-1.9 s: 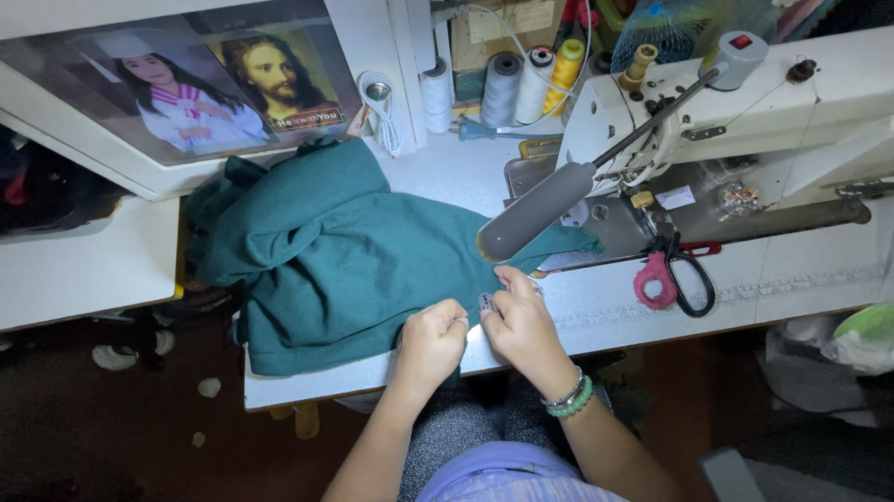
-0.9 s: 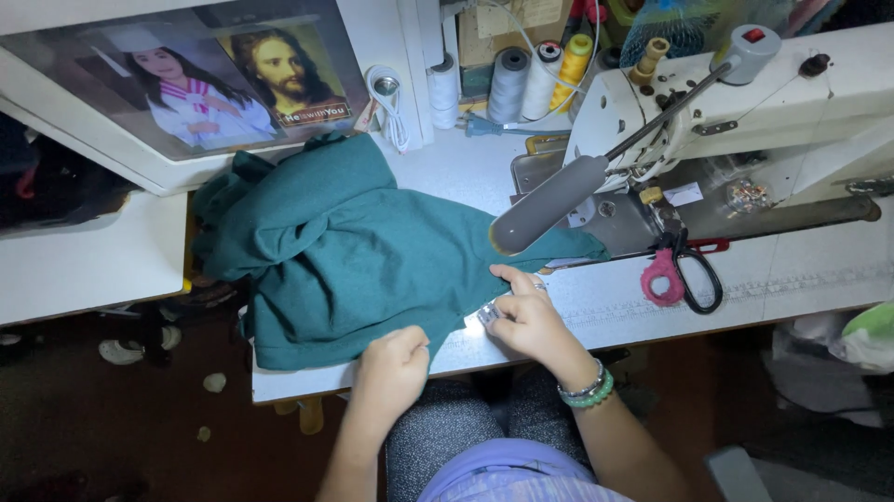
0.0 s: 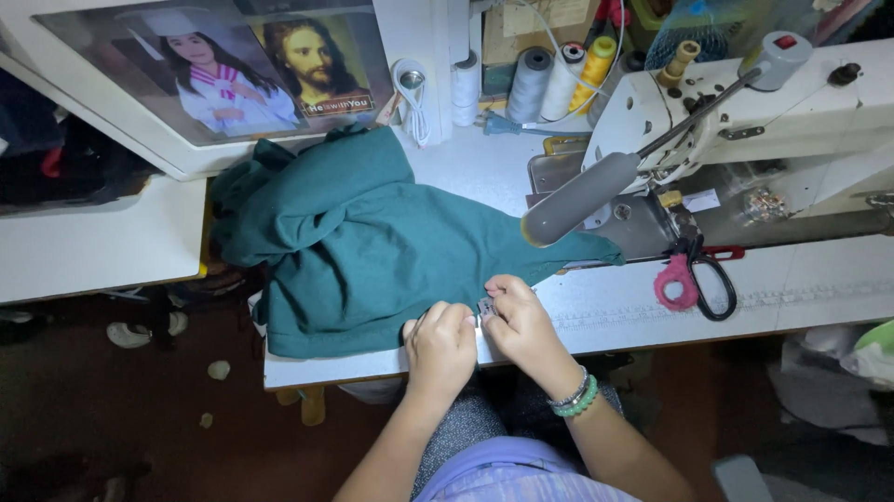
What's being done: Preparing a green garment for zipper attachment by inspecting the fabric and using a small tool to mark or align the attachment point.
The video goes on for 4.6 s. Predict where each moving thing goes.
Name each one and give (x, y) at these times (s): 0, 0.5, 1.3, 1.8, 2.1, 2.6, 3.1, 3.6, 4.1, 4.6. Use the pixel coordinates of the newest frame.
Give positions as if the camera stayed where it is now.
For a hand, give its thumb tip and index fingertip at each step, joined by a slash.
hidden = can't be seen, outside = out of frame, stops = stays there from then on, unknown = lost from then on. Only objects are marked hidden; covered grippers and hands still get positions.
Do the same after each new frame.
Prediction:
small razor blade: (486, 308) (481, 315) (471, 312) (480, 314) (514, 294) (463, 322) (462, 330) (454, 326) (479, 315) (458, 327)
left hand: (470, 321)/(470, 319) (458, 326)/(461, 328) (434, 335)/(440, 344) (402, 342)/(404, 352) (489, 331)/(461, 335) (451, 335)/(447, 345) (434, 335)/(441, 343) (430, 343)/(434, 351) (437, 354)/(428, 355) (439, 340)/(436, 342)
right hand: (486, 313)/(499, 327) (484, 324)/(499, 334) (470, 324)/(494, 335) (484, 324)/(498, 334) (508, 302)/(505, 312) (464, 328)/(480, 339) (464, 337)/(479, 343) (454, 335)/(476, 349) (477, 326)/(485, 338) (461, 335)/(467, 342)

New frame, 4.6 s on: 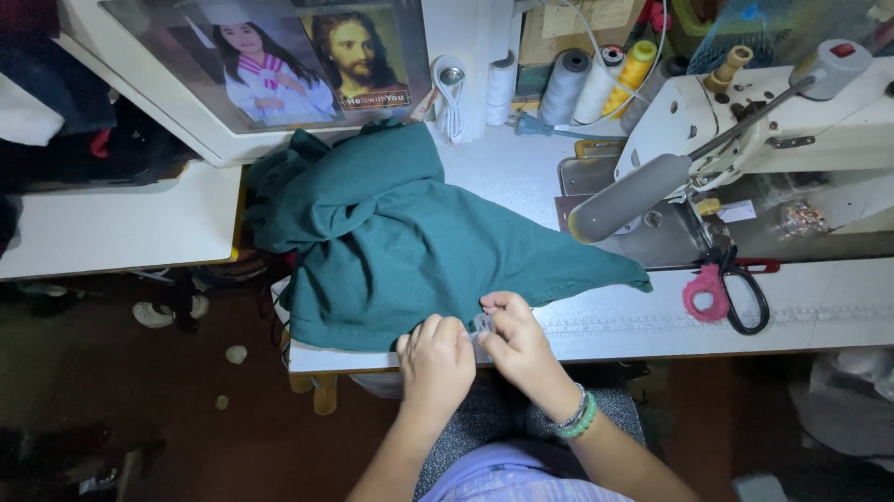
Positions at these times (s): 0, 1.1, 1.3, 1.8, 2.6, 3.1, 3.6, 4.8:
small razor blade: (482, 325) (469, 336) (466, 348) (495, 319) (460, 342) (453, 344) (481, 330) (446, 356)
left hand: (462, 337)/(459, 339) (449, 349)/(452, 357) (433, 349)/(436, 360) (462, 338)/(446, 349) (446, 349)/(448, 356) (432, 358)/(436, 367) (438, 363)/(427, 362) (421, 359)/(425, 367)
right hand: (485, 333)/(491, 341) (470, 346)/(491, 356) (474, 355)/(491, 362) (489, 326)/(487, 337) (461, 350)/(476, 361) (454, 352)/(477, 366) (479, 339)/(486, 354) (451, 362)/(466, 371)

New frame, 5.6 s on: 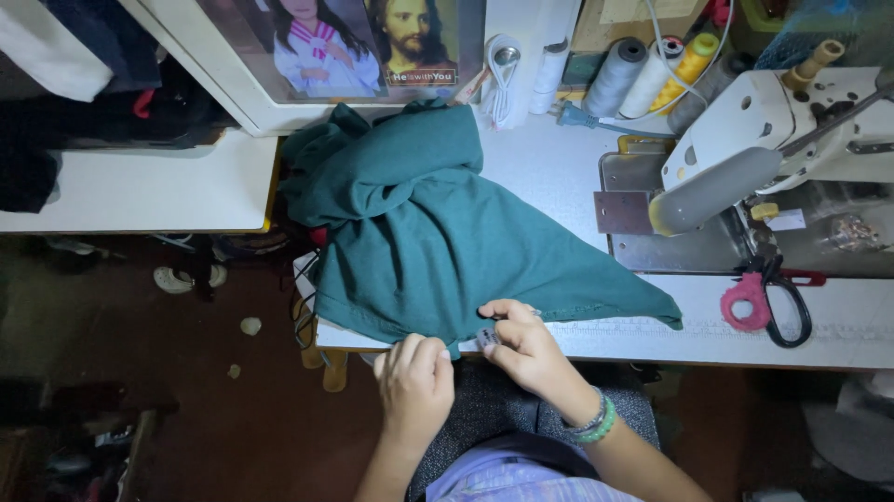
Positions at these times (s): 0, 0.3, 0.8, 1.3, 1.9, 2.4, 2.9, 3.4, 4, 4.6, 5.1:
green garment: (440, 233) (444, 231) (453, 236) (456, 241) (456, 242) (458, 244) (451, 247) (453, 251) (452, 245) stops
small razor blade: (485, 339) (533, 326) (530, 339) (513, 350) (502, 356) (500, 359) (502, 372) (508, 355) (486, 361) (480, 360) (500, 362)
left hand: (444, 355)/(443, 358) (496, 364)/(493, 370) (492, 369)/(494, 373) (489, 357)/(490, 359) (486, 364)/(488, 366) (476, 371)/(480, 377) (459, 377)/(464, 381) (484, 360)/(476, 364) (471, 368)/(472, 368) (457, 374)/(458, 380) (451, 376)/(453, 380)
right hand: (486, 348)/(509, 358) (537, 336)/(553, 349) (530, 349)/(524, 357) (517, 358)/(524, 369) (506, 362)/(517, 372) (501, 368)/(521, 380) (505, 378)/(526, 389) (506, 363)/(519, 381) (488, 365)/(497, 369) (479, 368)/(497, 380) (500, 368)/(516, 383)

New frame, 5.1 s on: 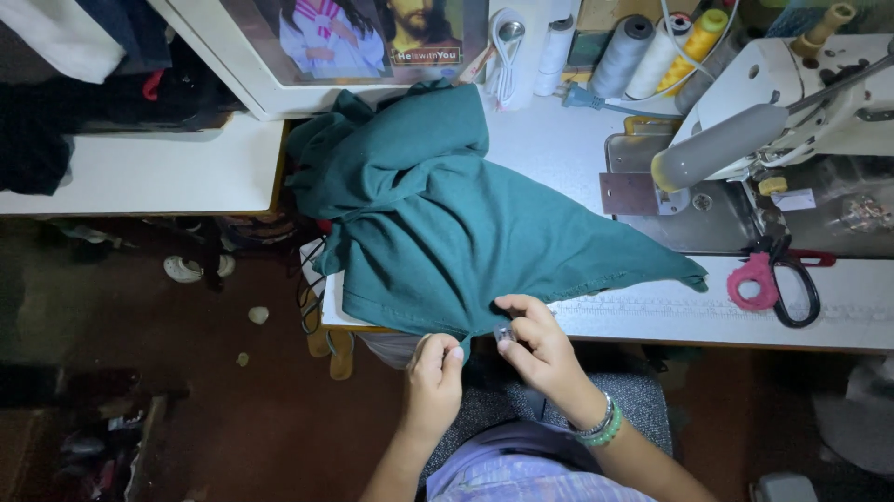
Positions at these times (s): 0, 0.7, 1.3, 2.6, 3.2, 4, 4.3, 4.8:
green garment: (451, 220) (451, 220) (450, 222) (479, 224) stops
small razor blade: (503, 335) (477, 339) (468, 340) (590, 308) (549, 329) (536, 333) (537, 347) (544, 336)
left hand: (454, 350)/(456, 354) (459, 346)/(466, 348) (444, 353)/(450, 360) (530, 337)/(536, 334) (526, 338)/(530, 344) (513, 347)/(517, 355) (500, 351)/(505, 361) (514, 344)/(511, 338)
right hand: (503, 341)/(519, 356) (476, 342)/(488, 351) (467, 347)/(485, 360) (589, 320)/(594, 335) (552, 335)/(562, 347) (539, 339)/(558, 354) (546, 353)/(562, 364) (545, 341)/(551, 355)

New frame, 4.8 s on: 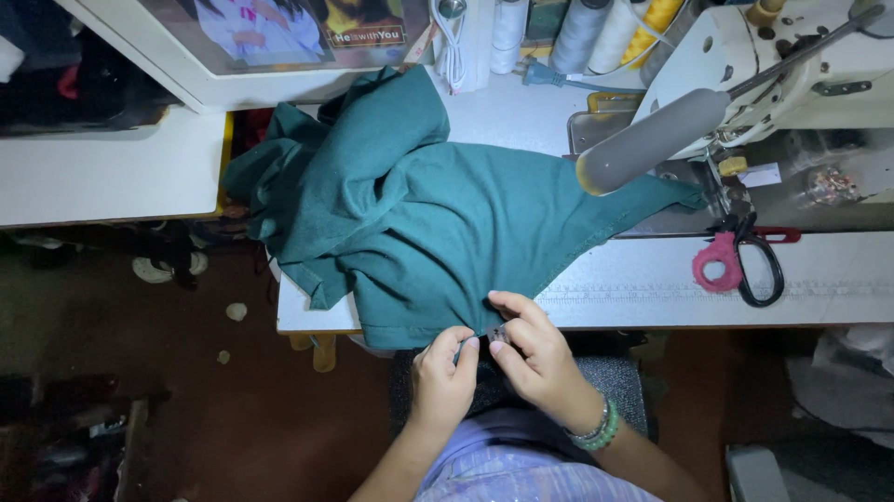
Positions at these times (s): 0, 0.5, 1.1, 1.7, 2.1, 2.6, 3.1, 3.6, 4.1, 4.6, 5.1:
small razor blade: (497, 335) (479, 338) (475, 340) (470, 346) (463, 347) (519, 332) (554, 320) (507, 346) (490, 349) (481, 352) (476, 358)
left hand: (472, 342)/(470, 335) (461, 346)/(467, 349) (451, 355)/(457, 363) (433, 360)/(438, 371) (434, 365)/(440, 375) (450, 361)/(458, 363) (481, 342)/(481, 342) (472, 363)/(471, 366) (469, 353)/(471, 358) (468, 358)/(470, 362) (457, 369)/(460, 376)
right hand: (498, 341)/(505, 353) (480, 345)/(497, 359) (477, 347)/(499, 362) (471, 354)/(494, 364) (462, 352)/(483, 363) (522, 342)/(541, 348) (560, 335)/(576, 344) (507, 350)/(521, 369) (494, 357)/(506, 366) (482, 358)/(496, 366) (477, 365)/(494, 377)

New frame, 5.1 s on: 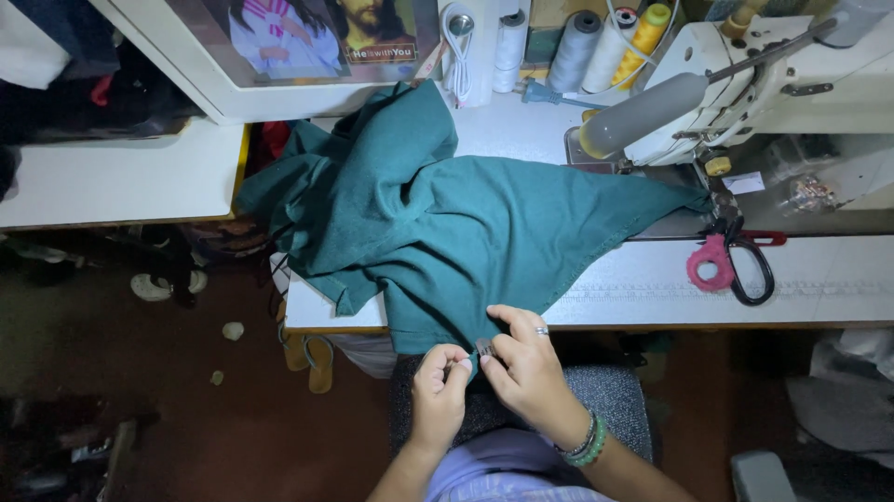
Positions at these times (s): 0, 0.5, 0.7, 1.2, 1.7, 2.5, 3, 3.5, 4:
small razor blade: (483, 347) (505, 351) (497, 362) (480, 359) (478, 361) (492, 347) (512, 323) (489, 336) (489, 345)
left hand: (464, 362)/(468, 369) (464, 361)/(470, 364) (469, 354)/(471, 360) (461, 361)/(466, 367) (445, 366)/(449, 374) (449, 360)/(454, 366) (483, 326)/(485, 327) (472, 346)/(477, 350) (457, 352)/(462, 356)
right hand: (485, 354)/(502, 367) (507, 358)/(524, 369) (500, 370)/(511, 380) (481, 362)/(491, 370) (481, 367)/(497, 375) (497, 353)/(513, 360) (512, 331)/(519, 341) (492, 342)/(500, 347) (493, 350)/(507, 361)

